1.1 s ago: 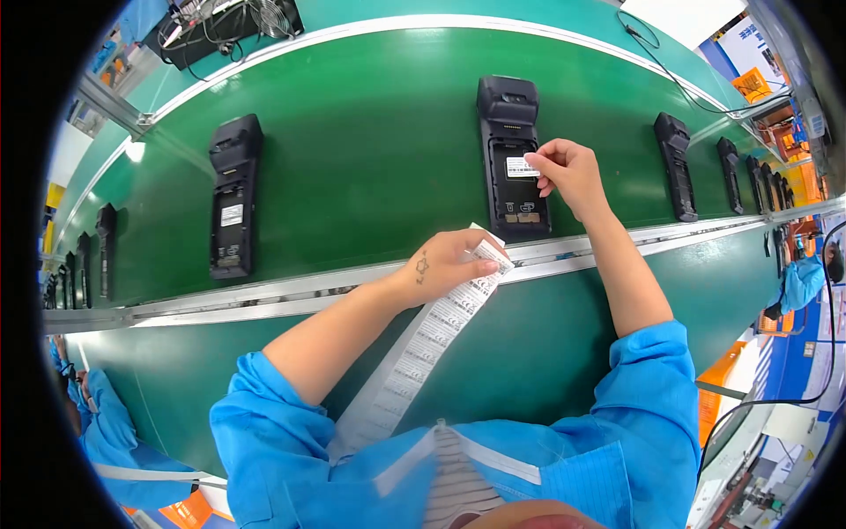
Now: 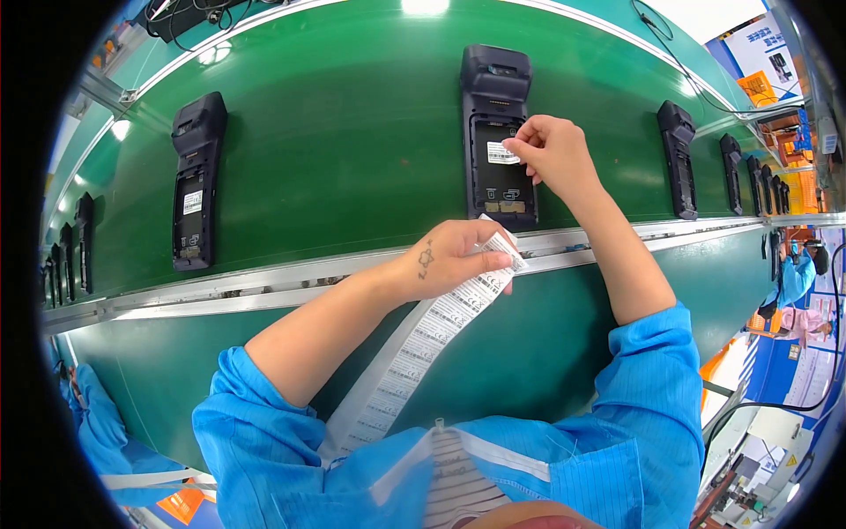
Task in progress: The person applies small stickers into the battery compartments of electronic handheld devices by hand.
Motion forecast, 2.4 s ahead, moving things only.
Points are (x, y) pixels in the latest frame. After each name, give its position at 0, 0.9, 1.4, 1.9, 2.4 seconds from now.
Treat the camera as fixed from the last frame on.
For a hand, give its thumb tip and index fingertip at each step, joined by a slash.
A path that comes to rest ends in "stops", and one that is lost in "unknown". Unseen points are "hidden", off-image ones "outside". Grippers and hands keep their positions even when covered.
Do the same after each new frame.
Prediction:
long white strip of barcode stickers: (418, 345) (444, 344) (458, 340) (476, 342) (488, 338)
left hand: (512, 263)/(514, 264) (527, 252)/(530, 251) (530, 249)/(537, 243) (550, 270)/(562, 263) (557, 261)/(567, 253)
right hand: (507, 139)/(518, 147) (523, 203)/(524, 202) (531, 205)/(537, 206) (544, 222)/(555, 232) (552, 216)/(562, 213)

